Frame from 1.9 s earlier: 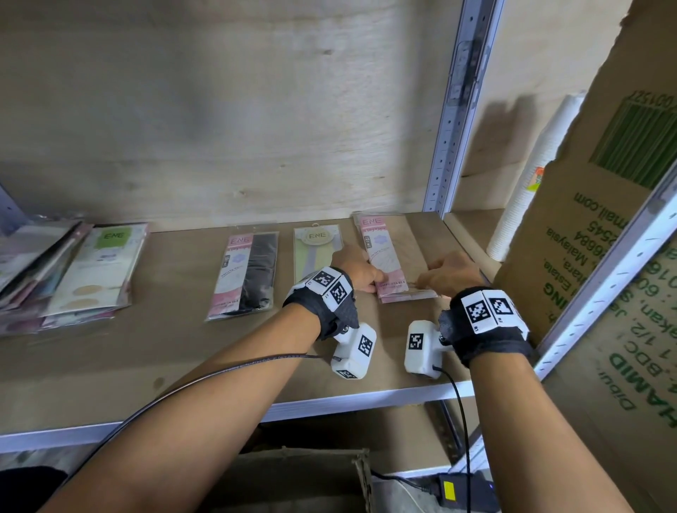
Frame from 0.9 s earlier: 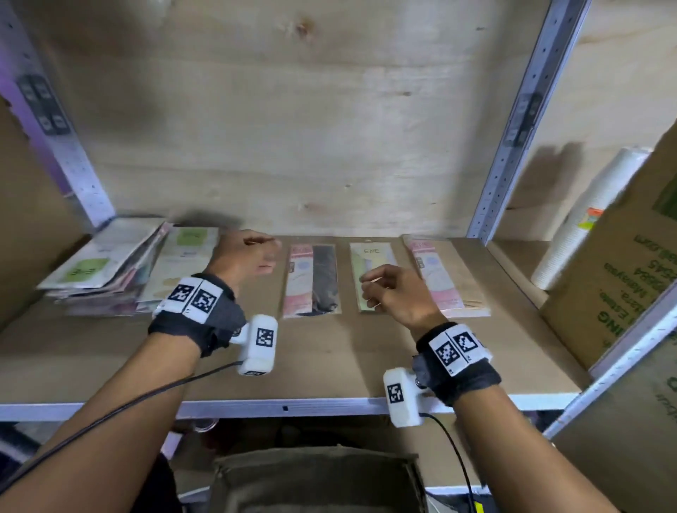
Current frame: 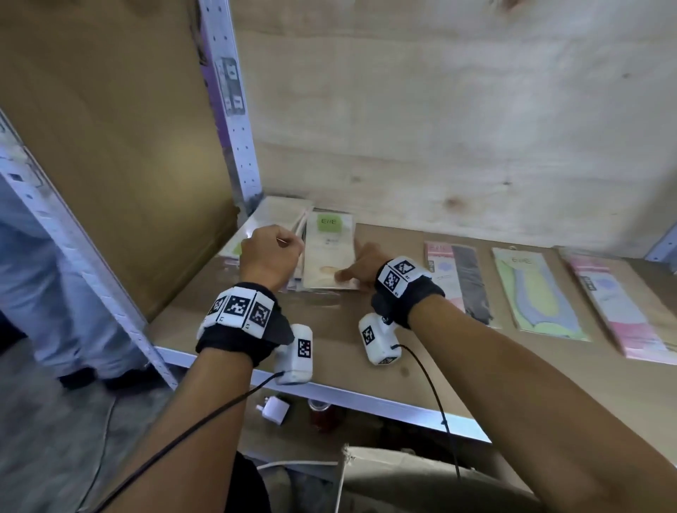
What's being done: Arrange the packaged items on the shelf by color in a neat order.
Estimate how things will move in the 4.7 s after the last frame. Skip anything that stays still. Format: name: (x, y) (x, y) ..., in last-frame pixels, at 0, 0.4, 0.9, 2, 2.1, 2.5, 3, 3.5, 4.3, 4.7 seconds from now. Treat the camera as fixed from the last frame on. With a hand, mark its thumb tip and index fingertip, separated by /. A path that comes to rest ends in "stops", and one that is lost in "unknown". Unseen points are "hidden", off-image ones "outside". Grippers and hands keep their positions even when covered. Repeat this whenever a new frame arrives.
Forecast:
green packet of beige socks: (329, 250) (379, 261) (433, 260) (522, 274) (528, 269) (550, 280) (549, 290) (543, 283) stops
left hand: (298, 239)/(301, 244) (353, 234)/(342, 241) (404, 231)/(406, 231) (504, 306)/(487, 276) (510, 299)/(494, 273) (524, 294)/(512, 282) (530, 307)/(507, 293) (533, 298)/(509, 287) (326, 240)/(329, 247) (295, 250)/(298, 258)
right hand: (333, 277)/(347, 260) (410, 272)/(409, 261) (477, 333)/(464, 289) (552, 306)/(537, 292) (557, 301)/(549, 285) (570, 309)/(576, 296) (570, 308)/(575, 304) (574, 301)/(579, 293) (398, 276)/(390, 276) (330, 263)/(350, 269)

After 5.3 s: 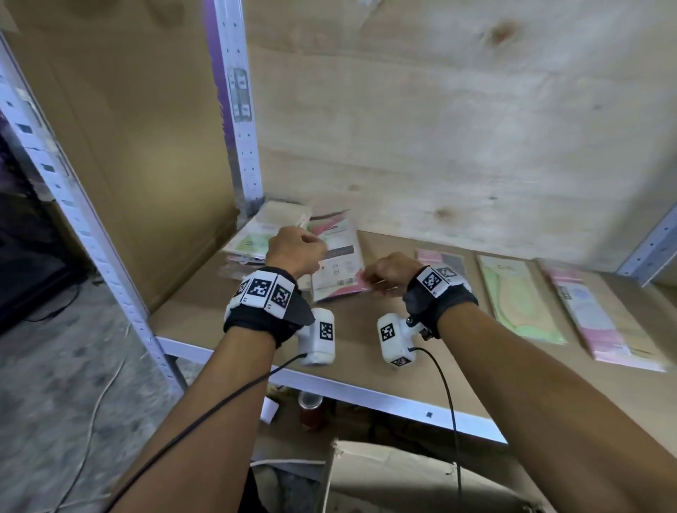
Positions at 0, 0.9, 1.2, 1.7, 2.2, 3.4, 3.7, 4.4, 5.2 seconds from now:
pink packet of black stockings: (336, 255) (406, 250) (434, 268) (449, 298) (455, 316) (471, 275) (462, 264) (455, 282) (453, 283)
left hand: (323, 247)/(327, 250) (403, 248)/(403, 243) (425, 258)/(429, 255) (402, 238)/(395, 237) (410, 241)/(406, 270) (456, 296)/(458, 297) (442, 289)/(432, 288) (436, 301)/(421, 300) (410, 277)/(396, 285)
right hand: (363, 280)/(363, 281) (457, 297)/(459, 292) (487, 290)/(488, 282) (500, 316)/(490, 305) (511, 337)/(499, 321) (490, 308)/(491, 298) (477, 296)/(485, 292) (468, 307)/(480, 298) (472, 278)/(478, 271)

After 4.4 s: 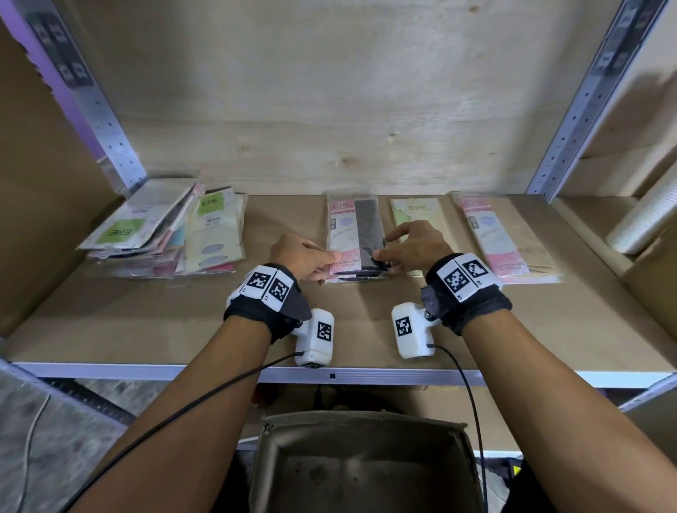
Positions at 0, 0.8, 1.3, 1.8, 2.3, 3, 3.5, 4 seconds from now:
green packet of grey socks: (213, 230) (213, 230) (213, 230) (206, 231) (223, 220) (325, 244) (352, 271) (383, 221)
left hand: (340, 257)/(326, 259) (305, 238)/(295, 248) (192, 228)/(189, 236) (169, 230)/(169, 234) (187, 180)/(203, 202) (308, 229)/(312, 220) (297, 210)/(300, 219) (368, 211)/(366, 217)
right hand: (372, 258)/(386, 245) (369, 227)/(377, 218) (247, 245)/(255, 246) (231, 256)/(237, 252) (267, 223)/(269, 222) (356, 252)/(354, 237) (392, 280)/(378, 267) (415, 239)/(412, 229)

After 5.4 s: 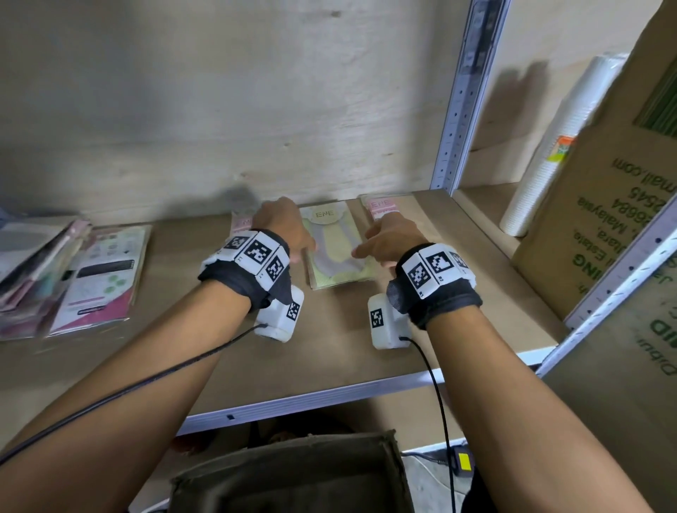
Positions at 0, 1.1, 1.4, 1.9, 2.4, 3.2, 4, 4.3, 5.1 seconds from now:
pink packet of beige stockings: (102, 277) (102, 277) (91, 280) (111, 281) (109, 245) (252, 292) (322, 213) (391, 201) (408, 233)
left hand: (315, 243)/(298, 237) (21, 290)/(18, 299) (17, 277)/(21, 288) (32, 270)/(43, 274) (74, 209)/(101, 234) (165, 236)/(188, 248) (297, 240)/(301, 223) (381, 238)/(373, 222) (406, 248)/(389, 240)
right hand: (353, 252)/(371, 237) (98, 292)/(125, 287) (93, 312)/(122, 293) (119, 264)/(120, 255) (148, 279)/(141, 279) (297, 284)/(286, 263) (346, 243)/(354, 214) (422, 224)/(428, 209) (441, 238)/(441, 225)

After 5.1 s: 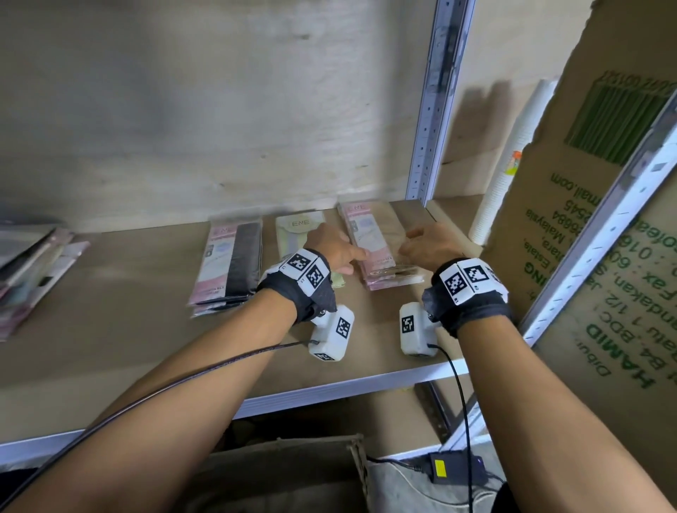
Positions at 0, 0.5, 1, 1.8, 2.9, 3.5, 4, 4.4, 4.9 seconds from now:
green packet of pink socks: (17, 252) (17, 252) (17, 252) (51, 258) (236, 252) (301, 224) (305, 245) (304, 246) (293, 240)
left hand: (373, 255)/(358, 248) (159, 233)/(161, 238) outside outside (194, 245)/(202, 248) (286, 257)/(273, 250) (301, 270)/(276, 261) (301, 265)/(268, 256) (297, 262)/(271, 255)
right hand: (406, 246)/(408, 234) (271, 253)/(262, 252) (27, 280)/(18, 280) (12, 272)/(36, 252) (242, 291)/(240, 275) (313, 256)/(327, 232) (331, 258)/(340, 242) (329, 264)/(337, 247) (326, 257)/(338, 242)

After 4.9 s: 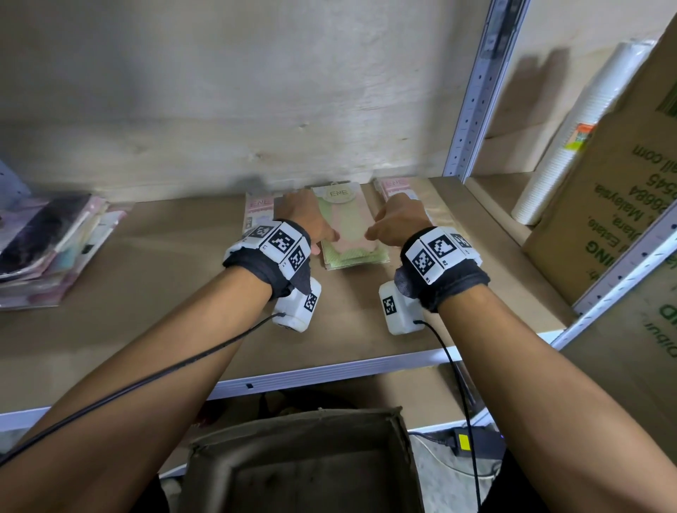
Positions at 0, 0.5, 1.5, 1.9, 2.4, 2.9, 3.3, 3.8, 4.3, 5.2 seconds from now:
pink packet of black stockings: (37, 235) (37, 235) (52, 240) (121, 251) (199, 272) (237, 211) (251, 196) (262, 218) (264, 229) (246, 249)
left hand: (343, 236)/(315, 229) (170, 209)/(163, 217) outside outside/(10, 243) (80, 198)/(101, 216) (203, 208)/(212, 215) (247, 230)/(243, 217) (253, 246)/(247, 235) (260, 253)/(251, 247) (70, 214)/(72, 212)
right hand: (373, 232)/(383, 217) (269, 234)/(268, 228) (61, 259)/(67, 258) (141, 258)/(127, 245) (234, 279)/(234, 278) (268, 226)/(271, 223) (275, 213)/(284, 215) (281, 238)/(295, 230) (284, 248)/(301, 235) (207, 223)/(201, 219)

